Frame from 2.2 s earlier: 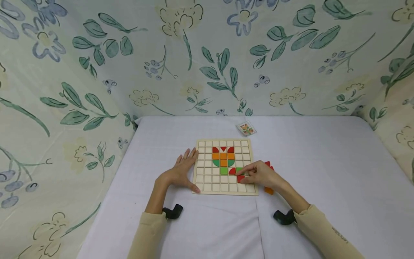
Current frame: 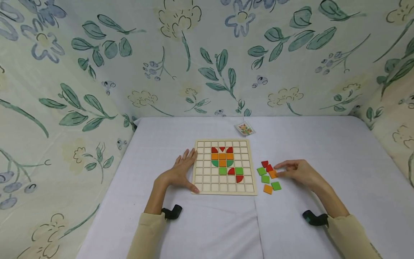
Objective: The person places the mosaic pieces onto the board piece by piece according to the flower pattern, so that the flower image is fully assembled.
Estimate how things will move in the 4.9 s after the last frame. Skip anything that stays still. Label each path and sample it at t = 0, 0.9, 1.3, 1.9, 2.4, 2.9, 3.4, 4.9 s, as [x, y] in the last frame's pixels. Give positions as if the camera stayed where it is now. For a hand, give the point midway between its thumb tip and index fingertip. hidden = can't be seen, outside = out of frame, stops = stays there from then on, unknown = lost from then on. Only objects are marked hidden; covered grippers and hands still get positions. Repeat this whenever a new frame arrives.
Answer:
orange square tile: [273, 174] [272, 174] [265, 169] [234, 179] stops
right hand: [280, 173] [278, 175] [271, 171] [240, 180] [239, 180] [238, 179] [236, 179] [270, 175]

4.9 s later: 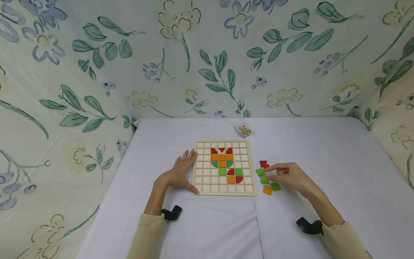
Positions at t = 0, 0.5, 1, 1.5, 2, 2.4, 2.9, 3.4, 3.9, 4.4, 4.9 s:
green square tile: [276, 186] [276, 186] [274, 185] [274, 185] [273, 184] [273, 182] [269, 175] [243, 175] [227, 180] [224, 180] [223, 180]
right hand: [270, 175] [282, 187] [281, 186] [281, 186] [280, 185] [279, 184] [275, 176] [249, 176] [233, 182] [229, 181] [228, 181]

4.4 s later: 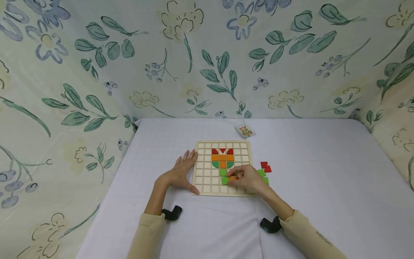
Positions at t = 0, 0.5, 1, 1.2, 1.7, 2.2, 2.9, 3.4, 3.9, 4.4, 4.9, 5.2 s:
green square tile: [266, 180] [266, 180] [266, 180] [266, 180] [266, 180] [266, 180] [265, 180] [264, 180] [266, 180] [267, 180] [266, 178] [252, 177]
right hand: [230, 182] [229, 182] [228, 182] [227, 182] [246, 175] [269, 178] [269, 180] [269, 182] [272, 182] [271, 182] [270, 179] [256, 179]

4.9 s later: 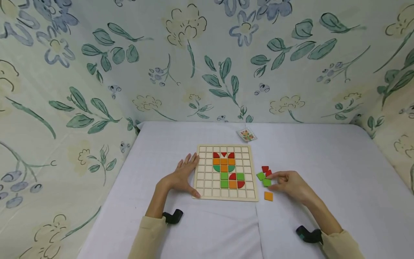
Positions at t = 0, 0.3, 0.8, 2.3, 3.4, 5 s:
green square tile: [267, 183] [253, 181] [229, 190] [224, 193] stops
right hand: [271, 184] [257, 184] [233, 193] [229, 195] [251, 181] [277, 175]

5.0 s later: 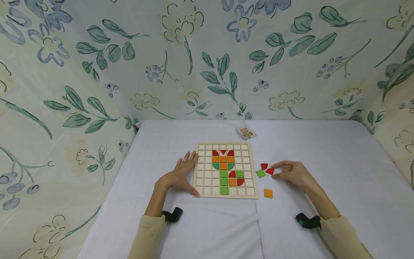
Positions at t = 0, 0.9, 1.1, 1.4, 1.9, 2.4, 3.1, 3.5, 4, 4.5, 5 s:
red quarter-circle tile: [270, 171] [270, 172] [270, 172] [270, 172] [266, 170] [236, 174] [219, 174] [217, 174] stops
right hand: [277, 172] [274, 174] [274, 173] [274, 173] [270, 172] [238, 174] [221, 175] [221, 175] [219, 175] [221, 175] [251, 172]

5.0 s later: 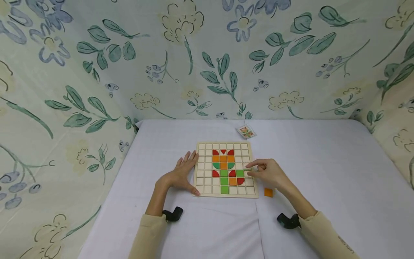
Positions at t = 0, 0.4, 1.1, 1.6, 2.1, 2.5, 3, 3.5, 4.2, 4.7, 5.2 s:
orange square tile: [268, 192] [268, 192] [268, 192] [269, 192] [267, 189] [266, 188] [265, 186] [250, 176] [218, 181] stops
right hand: [251, 171] [268, 175] [275, 190] [274, 193] [273, 189] [272, 190] [271, 187] [256, 178] [224, 184] stops

